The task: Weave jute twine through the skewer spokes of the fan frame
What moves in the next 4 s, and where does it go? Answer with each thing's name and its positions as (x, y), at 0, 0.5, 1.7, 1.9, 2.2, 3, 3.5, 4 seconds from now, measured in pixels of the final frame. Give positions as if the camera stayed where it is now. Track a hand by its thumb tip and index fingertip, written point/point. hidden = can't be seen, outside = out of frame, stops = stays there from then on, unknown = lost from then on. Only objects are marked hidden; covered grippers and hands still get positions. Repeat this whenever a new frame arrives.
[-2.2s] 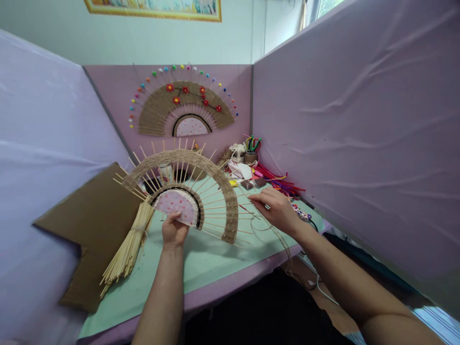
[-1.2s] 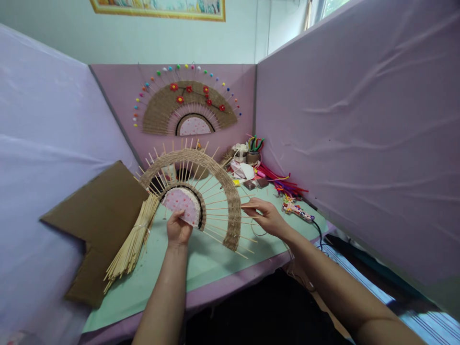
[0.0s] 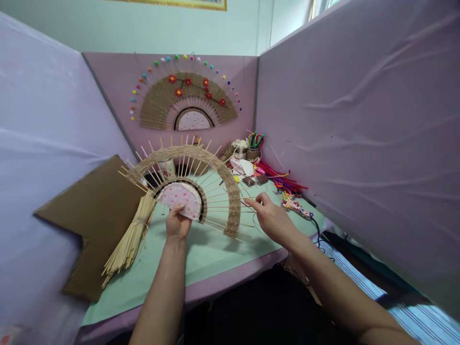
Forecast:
jute twine strand: (249, 199) (249, 197) (249, 205) (250, 206) (248, 205) (249, 212) (250, 222) (245, 220)
right hand: (260, 210)/(245, 200) (259, 204)/(247, 197) (245, 213)/(237, 210) (248, 213)/(239, 211) (247, 214)/(236, 209) (250, 216)/(241, 212) (239, 224)/(234, 221) (242, 222)/(238, 222)

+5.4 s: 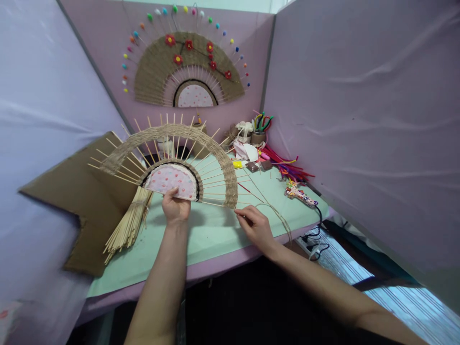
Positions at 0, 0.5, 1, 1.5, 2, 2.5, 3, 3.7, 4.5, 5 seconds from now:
woven skewer fan frame: (174, 159) (176, 160) (202, 161) (212, 175) (215, 182) (213, 184) stops
jute twine strand: (240, 212) (238, 214) (258, 203) (260, 208) (262, 205) (268, 209) (267, 198) (275, 204) (271, 200) (263, 196)
left hand: (178, 187)/(168, 173) (177, 185)/(165, 173) (195, 181)/(187, 170) (207, 190)/(201, 180) (236, 191)/(244, 197) (244, 196)/(246, 190) (248, 204)/(246, 192) (247, 205)/(245, 190) (248, 204)/(245, 190) (250, 208)/(251, 197)
right hand: (240, 215)/(233, 212) (239, 221)/(232, 214) (247, 202)/(241, 202) (252, 208)/(253, 212) (249, 203)/(247, 208) (252, 209)/(250, 208) (267, 196)/(269, 197) (277, 204)/(275, 207) (271, 199)/(273, 205) (262, 195)/(266, 201)

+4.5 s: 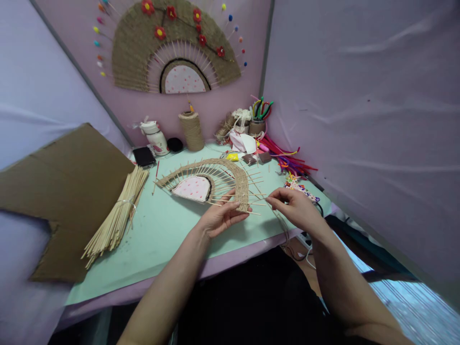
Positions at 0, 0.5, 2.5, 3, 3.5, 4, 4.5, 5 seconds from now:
woven skewer fan frame: (207, 179) (209, 182) (215, 205) (215, 205) (217, 201) (214, 192) (213, 192) (211, 195)
jute twine strand: (267, 199) (257, 194) hidden hidden (253, 201) (257, 200) stops
left hand: (240, 204)/(238, 187) (243, 208)/(245, 194) unknown
right hand: (266, 197)/(268, 204) (257, 193)/(261, 199) unknown

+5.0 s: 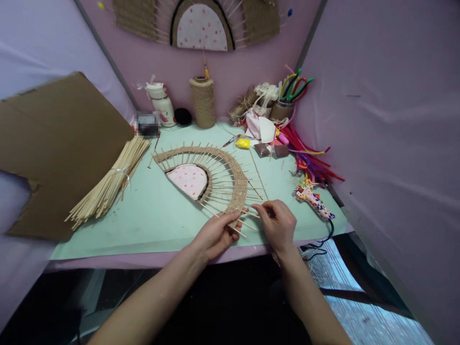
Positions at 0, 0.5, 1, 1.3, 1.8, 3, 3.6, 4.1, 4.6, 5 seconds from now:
woven skewer fan frame: (211, 179) (211, 181) (210, 181) (211, 183) (210, 183) (213, 185) (204, 193) (203, 189) (202, 184) (201, 181)
jute twine strand: (257, 204) (261, 199) (257, 203) (256, 202) (255, 203) (254, 204) (242, 218) (234, 219) (227, 220) (229, 221)
left hand: (241, 212)/(244, 210) (238, 217)/(245, 216) (236, 220)/(242, 217) (241, 225)/(248, 223) (231, 221)/(240, 212) (233, 231)/(241, 213) (214, 248)/(226, 236) unknown
right hand: (258, 204)/(261, 210) (263, 198)/(264, 202) (256, 202)/(259, 207) (251, 200)/(254, 209) (253, 201)/(256, 208) (251, 202)/(255, 210) (244, 215)/(252, 219) unknown

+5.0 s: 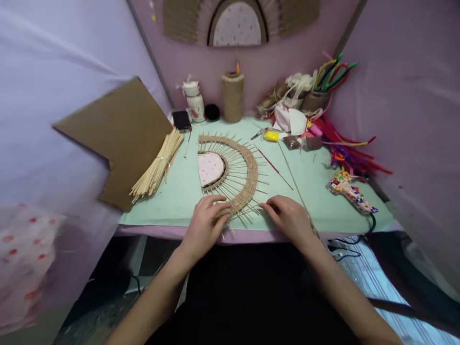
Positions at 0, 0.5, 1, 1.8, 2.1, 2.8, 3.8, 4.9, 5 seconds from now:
woven skewer fan frame: (228, 171) (229, 173) (230, 173) (233, 175) (234, 174) (233, 175) (232, 177) (232, 184) (232, 185)
jute twine strand: (259, 205) (257, 202) (257, 199) (259, 220) (259, 228) (256, 207) (270, 204) stops
left hand: (226, 211)/(230, 205) (238, 218)/(245, 204) (236, 213)/(242, 206) (242, 219)/(239, 212) (241, 219)/(239, 212) (240, 223)/(239, 213) (246, 197)/(247, 196) (255, 224)/(246, 204) (255, 226)/(246, 206)
right hand: (262, 202)/(267, 208) (260, 200)/(265, 205) (257, 197)/(262, 201) (263, 219)/(268, 223) (260, 227)/(267, 233) (255, 205)/(259, 210) (273, 203)/(275, 207) stops

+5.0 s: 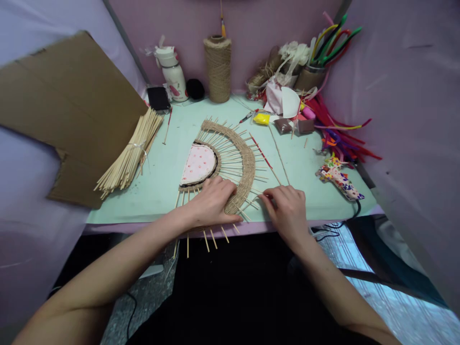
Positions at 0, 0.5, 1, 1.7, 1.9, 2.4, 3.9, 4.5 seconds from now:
woven skewer fan frame: (217, 175) (217, 175) (216, 177) (214, 178) (213, 179) (213, 177) (211, 182) (211, 185)
jute twine strand: (259, 195) (261, 189) (259, 197) (264, 195) (263, 191) (255, 182) (263, 186) (259, 186)
left hand: (242, 219)/(233, 198) (239, 217)/(236, 198) (230, 223)/(233, 198) (224, 226)/(228, 204) (223, 227)/(227, 206) (223, 227)/(227, 206) (230, 216)/(247, 206) (230, 177)/(232, 175)
right hand: (261, 194)/(264, 197) (262, 190)/(262, 190) (261, 196)/(266, 197) (265, 194)/(267, 187) (265, 189)/(269, 184) (256, 180)/(256, 175) (265, 185)/(266, 188) (261, 184)/(263, 187)

